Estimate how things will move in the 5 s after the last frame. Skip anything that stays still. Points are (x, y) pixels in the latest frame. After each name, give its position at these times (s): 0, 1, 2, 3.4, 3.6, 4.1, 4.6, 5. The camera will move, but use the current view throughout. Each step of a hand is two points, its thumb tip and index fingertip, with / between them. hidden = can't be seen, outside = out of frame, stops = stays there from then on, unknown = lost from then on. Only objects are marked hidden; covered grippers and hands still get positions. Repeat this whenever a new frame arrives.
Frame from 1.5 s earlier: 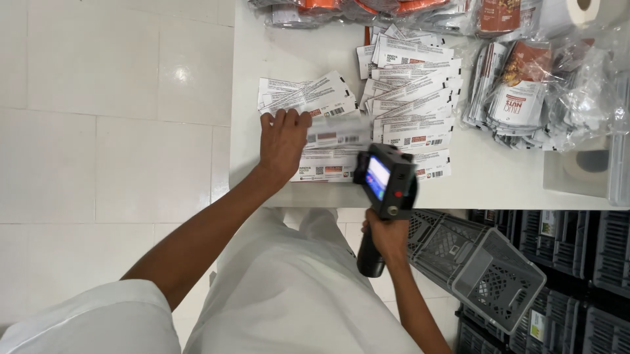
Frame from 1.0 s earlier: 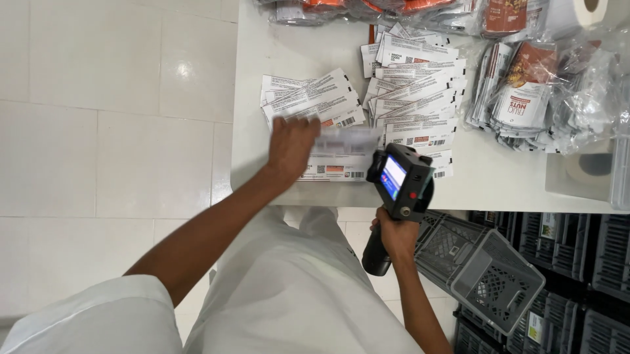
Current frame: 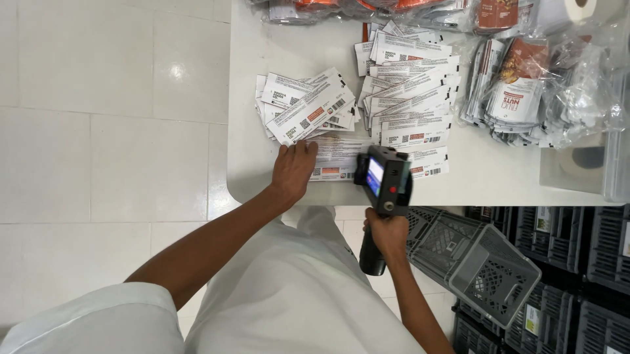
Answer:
black handheld inkjet printer: (384, 192) (357, 185) (361, 187) (373, 187) (395, 189) (393, 188) (385, 188) (378, 191)
white printed wrapper: hidden hidden hidden (328, 160) (329, 133) (301, 110) hidden hidden
white printed wrapper: hidden hidden hidden hidden (327, 169) (328, 154) (312, 114) hidden
white printed wrapper: hidden hidden hidden hidden hidden hidden (327, 162) (316, 119)
left hand: (301, 166)/(309, 154) (305, 165)/(307, 149) (307, 165)/(309, 148) (308, 159)/(311, 151) (308, 139)/(310, 125) (307, 156)/(307, 152) (304, 167)/(308, 151) (299, 141)/(304, 127)
right hand: (366, 211)/(366, 217) (345, 210)/(344, 219) (348, 212)/(348, 218) (360, 208)/(362, 216) (376, 209)/(372, 216) (374, 208)/(371, 213) (370, 207)/(368, 215) (360, 211)/(359, 219)

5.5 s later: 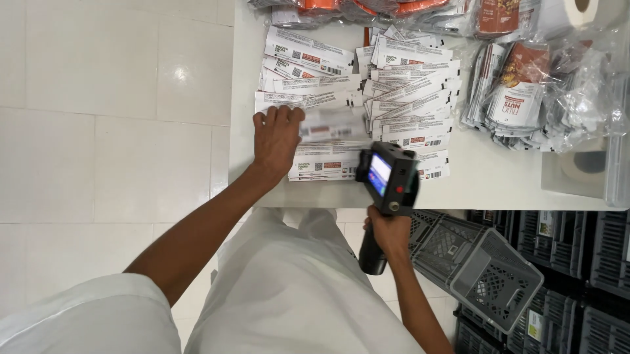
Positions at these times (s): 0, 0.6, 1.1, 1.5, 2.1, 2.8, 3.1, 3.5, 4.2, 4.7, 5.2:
black handheld inkjet printer: (388, 190) (386, 188) (401, 189) (356, 188) (359, 186) (387, 190) (354, 186) (392, 190) (365, 188) (374, 189) (388, 189)
white printed wrapper: (325, 164) (322, 117) (307, 101) hidden hidden hidden hidden hidden hidden hidden hidden
white printed wrapper: hidden (324, 169) (330, 157) (312, 119) hidden hidden hidden hidden hidden hidden hidden
white printed wrapper: hidden hidden hidden hidden hidden (329, 161) (313, 122) hidden hidden hidden hidden
white printed wrapper: hidden hidden hidden hidden hidden hidden (317, 168) (326, 132) hidden hidden hidden
white printed wrapper: hidden hidden hidden hidden hidden hidden hidden (326, 164) (320, 120) hidden hidden
white printed wrapper: hidden hidden hidden hidden hidden hidden hidden hidden (321, 166) (316, 122) hidden
white printed wrapper: hidden hidden hidden hidden hidden hidden hidden hidden hidden (320, 170) (323, 134)
left hand: (293, 138)/(298, 120) (305, 148)/(304, 131) (310, 165)/(310, 160) (305, 165)/(309, 152) (304, 164)/(307, 152) (309, 169)/(311, 163) (308, 164)/(311, 153) (301, 141)/(303, 132) (309, 150)/(313, 138) (304, 147)/(307, 132) (297, 138)/(301, 122)
right hand: (369, 209)/(366, 216) (366, 209)/(364, 217) (379, 210)/(376, 219) (345, 212)/(345, 220) (348, 209)/(350, 215) (370, 212)/(368, 219) (346, 211)/(346, 218) (372, 211)/(369, 218) (353, 212)/(353, 217) (359, 212)/(357, 220) (369, 211)/(367, 218)

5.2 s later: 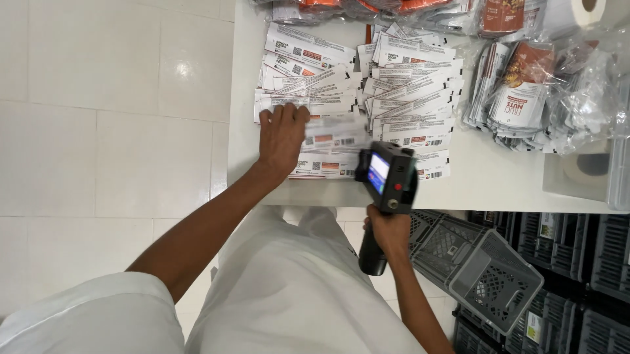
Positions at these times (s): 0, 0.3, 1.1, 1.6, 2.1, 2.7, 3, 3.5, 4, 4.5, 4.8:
black handheld inkjet printer: (387, 189) (367, 187) (402, 198) (359, 183) (355, 187) (356, 185) (388, 189) (392, 187) (390, 189) (355, 185) (391, 188)
white printed wrapper: (323, 164) (320, 135) hidden hidden hidden hidden hidden hidden hidden hidden hidden
white printed wrapper: hidden hidden hidden hidden hidden (318, 163) (323, 125) hidden hidden hidden hidden
white printed wrapper: hidden hidden hidden hidden hidden hidden (323, 165) (327, 140) (308, 112) hidden hidden
white printed wrapper: hidden hidden hidden hidden hidden hidden hidden (325, 167) (328, 162) (311, 116) hidden
white printed wrapper: hidden hidden hidden hidden hidden hidden hidden hidden hidden (317, 165) (329, 146)
left hand: (297, 135)/(301, 120) (305, 161)/(309, 140) (301, 119)/(299, 111) (303, 161)/(307, 147) (304, 168)/(306, 151) (306, 163)/(308, 146) (296, 131)/(301, 115) (301, 141)/(304, 133) (304, 166)/(308, 156) (305, 163)/(308, 149) (307, 154)/(308, 144)
right hand: (367, 211)/(366, 217) (354, 209)/(354, 215) (380, 221)/(378, 224) (346, 207)/(348, 214) (344, 211)/(344, 219) (345, 209)/(346, 216) (371, 209)/(368, 216) (372, 208)/(371, 213) (372, 211)/(371, 217) (343, 209)/(343, 217) (372, 208)/(370, 214)

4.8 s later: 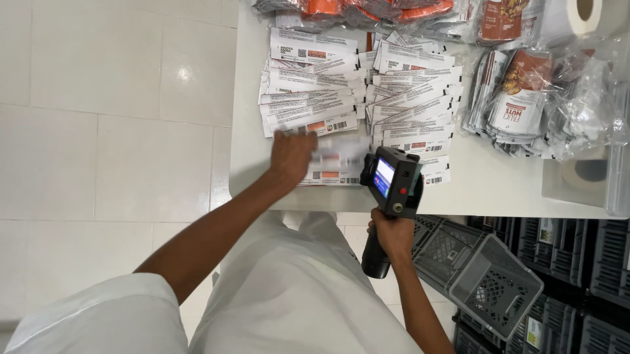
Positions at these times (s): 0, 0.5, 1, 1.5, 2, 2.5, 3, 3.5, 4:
black handheld inkjet printer: (392, 193) (387, 194) (379, 193) (370, 191) (362, 191) (356, 191) (384, 192) (391, 194) (391, 194)
white printed wrapper: (330, 151) (312, 125) hidden hidden hidden hidden hidden hidden hidden
white printed wrapper: (326, 174) (330, 164) (309, 120) hidden hidden hidden hidden hidden hidden
white printed wrapper: hidden hidden (328, 170) (312, 121) hidden hidden hidden hidden hidden
white printed wrapper: hidden hidden hidden hidden hidden (319, 172) (322, 127) hidden hidden
white printed wrapper: hidden hidden hidden hidden hidden hidden (323, 172) (327, 136) (315, 120)
white printed wrapper: hidden hidden hidden hidden hidden hidden hidden (326, 171) (329, 150)
left hand: (308, 159)/(309, 149) (309, 168)/(311, 163) (306, 165)/(310, 160) (305, 166)/(311, 159) (306, 169)/(308, 162) (305, 170)/(307, 162) (299, 139)/(304, 128) (299, 143)/(304, 133) (303, 151)/(307, 142)
right hand: (373, 213)/(370, 218) (368, 215)/(368, 223) (365, 215)/(364, 222) (357, 212)/(359, 220) (350, 214)/(352, 220) (347, 215)/(350, 221) (367, 214)/(365, 221) (374, 216)/(371, 222) (373, 214)/(370, 221)

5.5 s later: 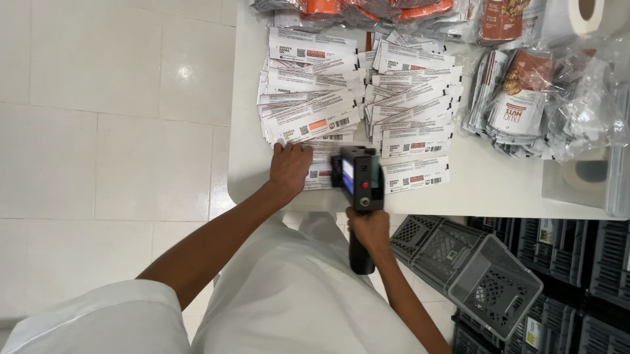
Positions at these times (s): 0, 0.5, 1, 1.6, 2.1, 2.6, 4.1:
black handheld inkjet printer: (359, 190) (353, 187) (353, 194) (352, 191) (361, 192) (396, 194) (360, 194)
white printed wrapper: hidden hidden hidden (315, 173) (320, 133) hidden hidden
left hand: (300, 169)/(304, 159) (301, 166)/(305, 154) (303, 175)/(306, 162) (302, 174)/(304, 162) (305, 160)/(309, 146) (315, 163)/(317, 137) (303, 177)/(306, 164)
right hand: (347, 212)/(350, 218) (343, 212)/(344, 217) (344, 218)/(346, 226) (344, 216)/(346, 222) (347, 215)/(347, 222) (376, 216)/(375, 220) (349, 217)/(351, 222)

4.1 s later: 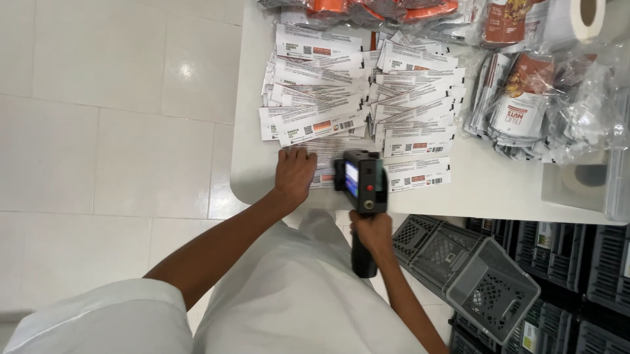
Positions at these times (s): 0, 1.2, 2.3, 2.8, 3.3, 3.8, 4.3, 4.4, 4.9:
black handheld inkjet printer: (362, 193) (369, 191) (358, 186) (396, 190) (380, 191) (366, 189) (356, 188) (369, 187) (395, 191)
white printed wrapper: hidden hidden (318, 171) (332, 153) (318, 130) hidden hidden hidden hidden
white printed wrapper: hidden hidden hidden (327, 175) (328, 171) (315, 127) hidden hidden hidden
white printed wrapper: hidden hidden hidden hidden hidden hidden (319, 175) (325, 173) (324, 134)
left hand: (306, 175)/(309, 162) (305, 167)/(310, 162) (310, 171)/(315, 149) (312, 156)/(314, 149) (306, 174)/(309, 167) (304, 173)/(306, 163) (306, 175)/(307, 162) (305, 171)/(307, 166) (301, 139)/(299, 130)
right hand: (350, 216)/(352, 221) (357, 214)/(360, 218) (344, 212)/(343, 220) (375, 212)/(371, 218) (366, 214)/(368, 219) (356, 213)/(358, 217) (348, 211)/(348, 218) (359, 211)/(362, 215) (376, 213)/(375, 220)

